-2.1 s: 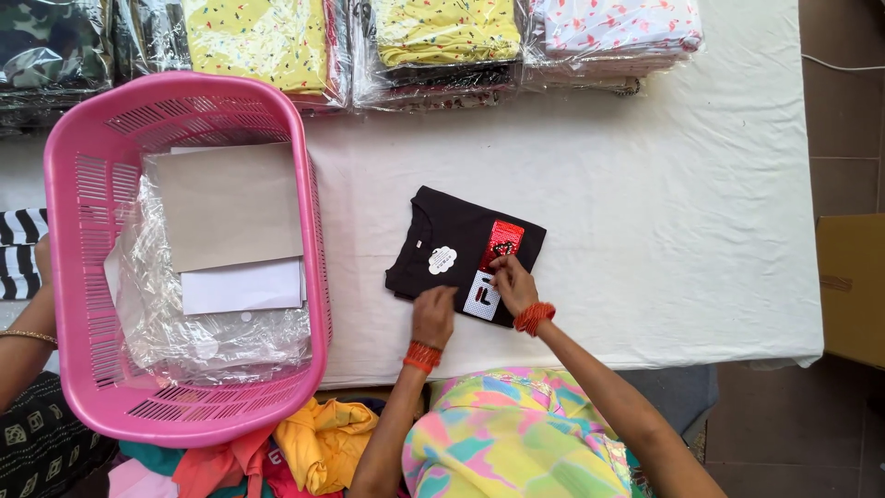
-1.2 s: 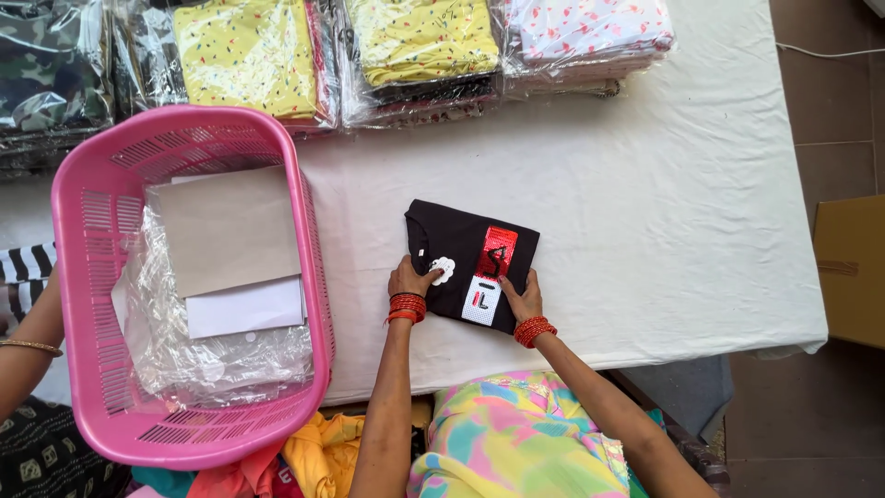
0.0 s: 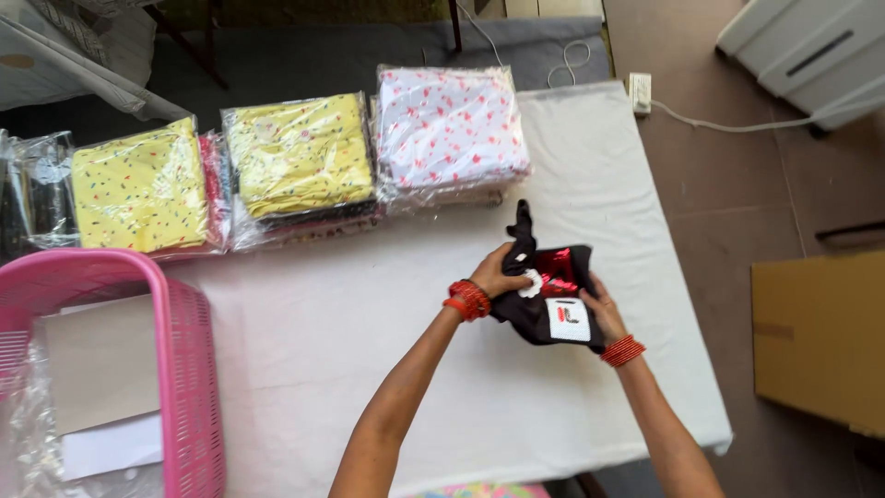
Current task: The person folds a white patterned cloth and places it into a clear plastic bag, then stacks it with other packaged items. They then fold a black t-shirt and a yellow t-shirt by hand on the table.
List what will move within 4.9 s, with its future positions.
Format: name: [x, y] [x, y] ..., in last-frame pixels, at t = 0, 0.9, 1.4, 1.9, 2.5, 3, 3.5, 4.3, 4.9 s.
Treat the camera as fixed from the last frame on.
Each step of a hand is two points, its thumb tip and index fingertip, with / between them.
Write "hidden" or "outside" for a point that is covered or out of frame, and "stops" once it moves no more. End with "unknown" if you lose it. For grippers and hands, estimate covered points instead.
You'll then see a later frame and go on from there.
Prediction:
black FILA t-shirt: [548, 290] [561, 159] [558, 155] [563, 159] [572, 156] stops
yellow t-shirt: outside outside outside outside outside outside outside [386, 459] [383, 458]
left hand: [530, 283]/[519, 247] [526, 199]/[522, 155] [524, 216]/[530, 181] [537, 262]/[521, 231] [326, 454]/[310, 426] outside outside [368, 363]/[351, 353] [373, 423]/[373, 361]
right hand: [580, 291]/[582, 270] [604, 170]/[619, 150] [605, 174]/[614, 151] [538, 217]/[547, 184] [491, 329]/[498, 299] [421, 430]/[419, 398] outside/[272, 465] [476, 373]/[464, 350] [476, 349]/[441, 329]

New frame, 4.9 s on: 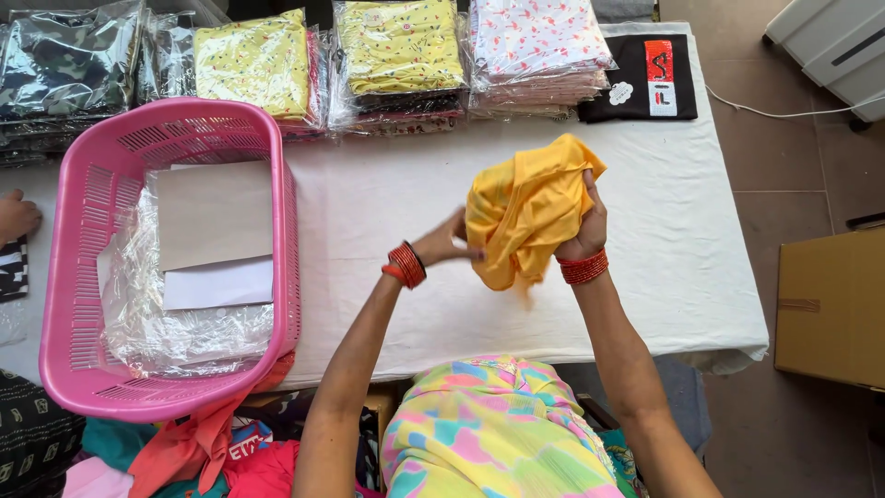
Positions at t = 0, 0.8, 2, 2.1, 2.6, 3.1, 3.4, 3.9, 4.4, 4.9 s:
yellow t-shirt: [531, 210] [503, 205] [508, 180] [513, 182] [522, 183] [547, 161] [704, 229] [780, 217] [478, 237] [453, 226]
left hand: [484, 245]/[481, 204] [438, 156]/[438, 133] [503, 116]/[506, 90] [513, 131]/[522, 100] [440, 105]/[440, 88] [487, 87]/[485, 75] [700, 234]/[694, 214] [737, 216]/[736, 214] [395, 301]/[397, 303] [374, 287]/[371, 296]
right hand: [590, 172]/[561, 154] [612, 192]/[602, 180] [566, 202]/[578, 185] [570, 194]/[583, 181] [666, 150]/[666, 142] [676, 153]/[671, 154] [828, 187]/[832, 182] [809, 120]/[812, 109] [456, 166]/[451, 134] [523, 246]/[525, 222]

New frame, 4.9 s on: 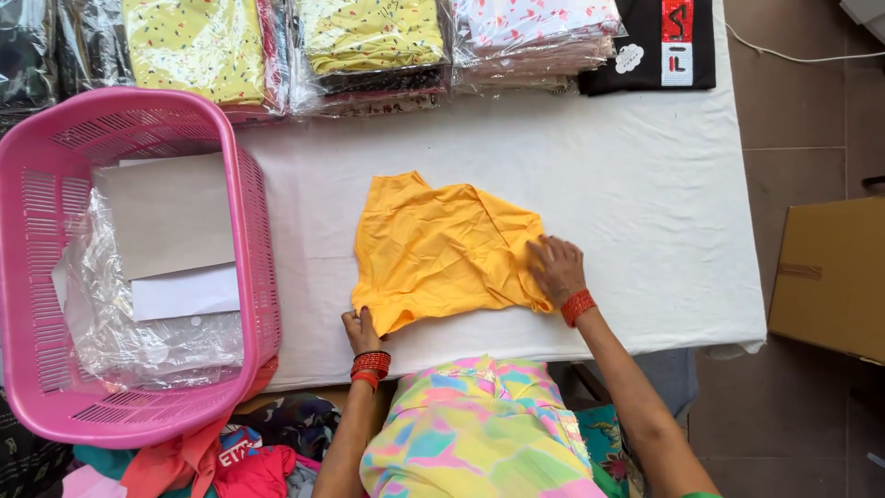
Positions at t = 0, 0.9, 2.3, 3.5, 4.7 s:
yellow t-shirt: [445, 255] [445, 278] [432, 234] [438, 231] [426, 233]
left hand: [363, 307]/[361, 314] [361, 294]/[350, 272] [322, 174]/[311, 170] [520, 153]/[521, 151] [395, 330]/[352, 298]
right hand: [522, 273]/[525, 247] [513, 270]/[520, 246] [512, 139]/[512, 138] [571, 280]/[567, 286] [529, 234]/[545, 203]

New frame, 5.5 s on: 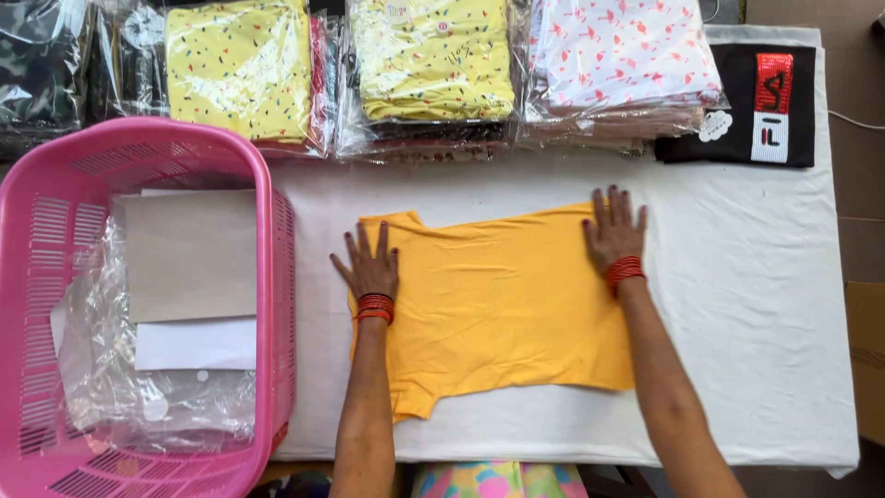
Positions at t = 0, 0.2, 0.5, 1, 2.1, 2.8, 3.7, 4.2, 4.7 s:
left hand: [404, 255]/[392, 227] [395, 241]/[380, 214] [466, 254]/[456, 220] [460, 312]/[434, 282] [417, 427]/[405, 405] [405, 429]/[407, 416] [379, 351]/[379, 341] [383, 375]/[365, 362] [399, 373]/[383, 357]
right hand: [583, 221]/[597, 189] [590, 210]/[615, 179] [483, 282]/[490, 242] [522, 270]/[550, 238] [582, 396]/[602, 365] [618, 387]/[614, 377] [611, 334]/[620, 320] [619, 341]/[635, 325] [610, 343]/[631, 325]

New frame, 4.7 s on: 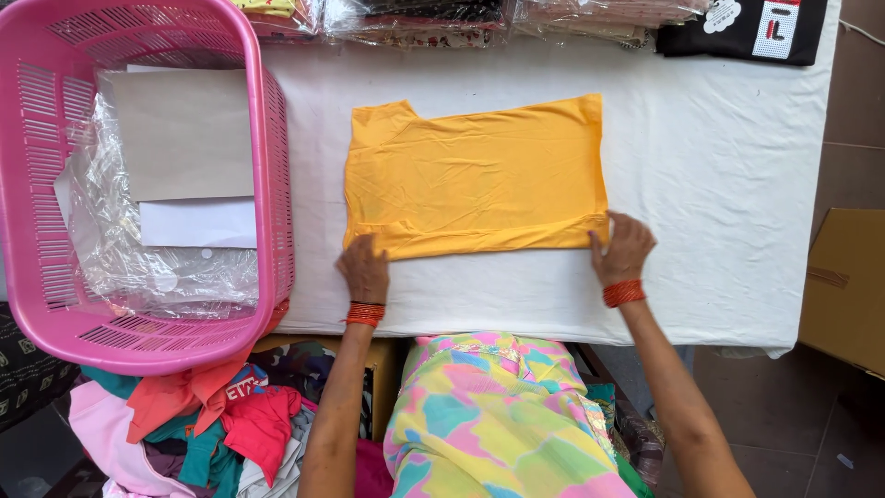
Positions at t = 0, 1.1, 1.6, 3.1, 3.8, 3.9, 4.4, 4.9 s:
yellow t-shirt: [474, 181] [476, 185] [478, 182] [481, 194] [481, 184] [480, 184] [493, 181] [482, 206]
left hand: [381, 251]/[365, 232] [407, 241]/[396, 212] [394, 225]/[381, 219] [403, 262]/[396, 226] [394, 125]/[396, 96] [392, 121]/[397, 105] [394, 135]/[393, 112] [394, 245]/[399, 242]
right hand: [590, 229]/[612, 211] [579, 238]/[590, 212] [583, 225]/[590, 215] [489, 267]/[491, 229] [570, 149]/[580, 144] [588, 134]/[593, 132] [597, 130]/[600, 123] [606, 230]/[596, 222]

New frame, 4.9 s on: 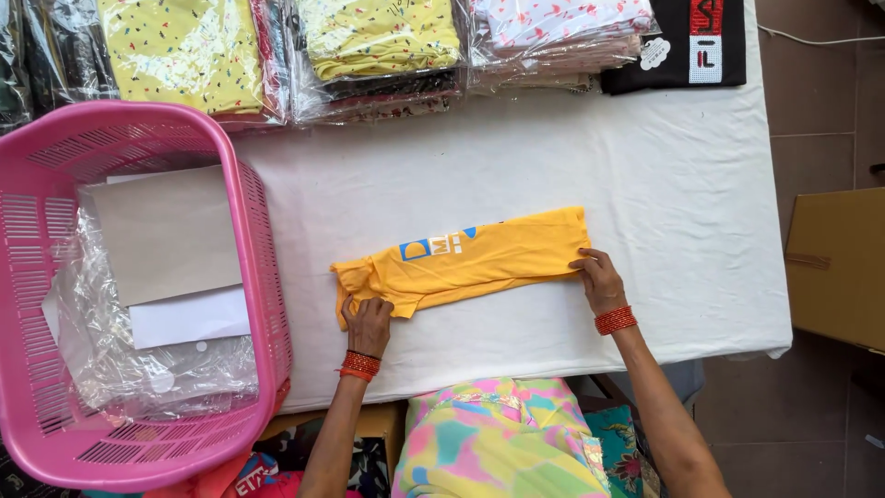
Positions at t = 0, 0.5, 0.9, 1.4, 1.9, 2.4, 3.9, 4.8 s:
left hand: [385, 312]/[389, 308] [361, 281]/[345, 263] [359, 262]/[323, 259] [326, 273]/[317, 267] [350, 273]/[347, 261] [348, 276]/[345, 265] [342, 257]/[319, 240] [482, 275]/[482, 251]
right hand: [585, 266]/[574, 260] [595, 267]/[583, 253] [567, 213]/[594, 208] [562, 246]/[596, 230] [556, 226]/[583, 225] [564, 221]/[578, 225] [570, 193]/[587, 191] [586, 238]/[583, 236]

